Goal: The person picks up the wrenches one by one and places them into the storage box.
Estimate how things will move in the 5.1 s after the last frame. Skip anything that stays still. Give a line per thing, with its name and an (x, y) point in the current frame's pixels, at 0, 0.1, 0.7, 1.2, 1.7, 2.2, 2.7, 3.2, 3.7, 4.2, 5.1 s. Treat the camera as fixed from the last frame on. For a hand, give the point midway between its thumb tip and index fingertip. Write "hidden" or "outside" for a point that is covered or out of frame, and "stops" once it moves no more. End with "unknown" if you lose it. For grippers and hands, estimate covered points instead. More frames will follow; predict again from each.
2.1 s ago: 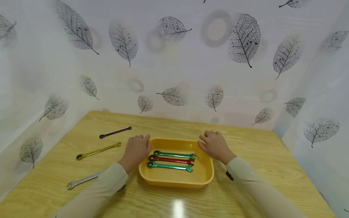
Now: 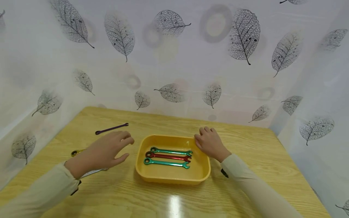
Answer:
silver open-ended wrench: (89, 173) (89, 173) (89, 173) (89, 173) (89, 173) (89, 173) (89, 173) (89, 173) (89, 173) (97, 169) (95, 169)
left hand: (130, 150) (127, 152) (108, 167) (100, 171) (94, 175) (91, 177) (91, 178) (91, 179) (86, 178) (82, 178) (79, 178)

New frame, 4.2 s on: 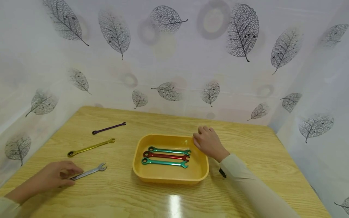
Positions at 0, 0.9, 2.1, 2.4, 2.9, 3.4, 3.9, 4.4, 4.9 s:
silver open-ended wrench: (86, 174) (86, 173) (86, 173) (87, 172) (87, 172) (87, 172) (84, 170) (87, 166) (89, 163)
left hand: (78, 179) (75, 180) (77, 178) (78, 177) (77, 179) (76, 178) (75, 175) (78, 170) (82, 166)

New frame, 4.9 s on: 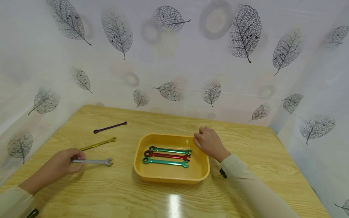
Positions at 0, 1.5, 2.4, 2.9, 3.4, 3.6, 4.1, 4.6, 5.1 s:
silver open-ended wrench: (91, 162) (96, 166) (96, 165) (97, 162) (98, 160) (97, 157) (95, 149) (103, 139) (116, 135)
left hand: (83, 165) (90, 170) (90, 169) (92, 165) (92, 162) (92, 160) (88, 152) (95, 143) (110, 139)

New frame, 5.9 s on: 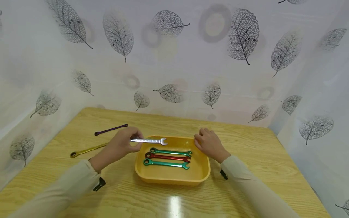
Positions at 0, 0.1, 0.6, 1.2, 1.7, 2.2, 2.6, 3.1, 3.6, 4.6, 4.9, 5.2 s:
silver open-ended wrench: (147, 141) (151, 142) (167, 148) (176, 156) (178, 161) (177, 162) (176, 163) (174, 165) (174, 167) (172, 170) stops
left hand: (141, 143) (145, 144) (161, 150) (170, 156) (173, 162) (173, 164) (171, 164) (167, 165) (166, 167) stops

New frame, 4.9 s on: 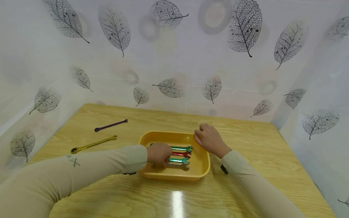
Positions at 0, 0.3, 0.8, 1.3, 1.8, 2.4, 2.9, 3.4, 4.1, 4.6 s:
left hand: (165, 166) (166, 165) (166, 167) (169, 163) (168, 155) (162, 143) (147, 131) (130, 119) (107, 122) (97, 129)

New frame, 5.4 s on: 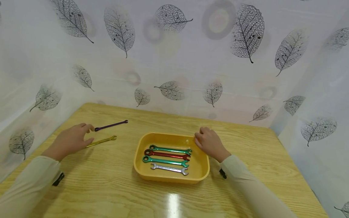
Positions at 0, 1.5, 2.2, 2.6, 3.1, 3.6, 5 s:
left hand: (93, 137) (96, 147) (94, 148) stops

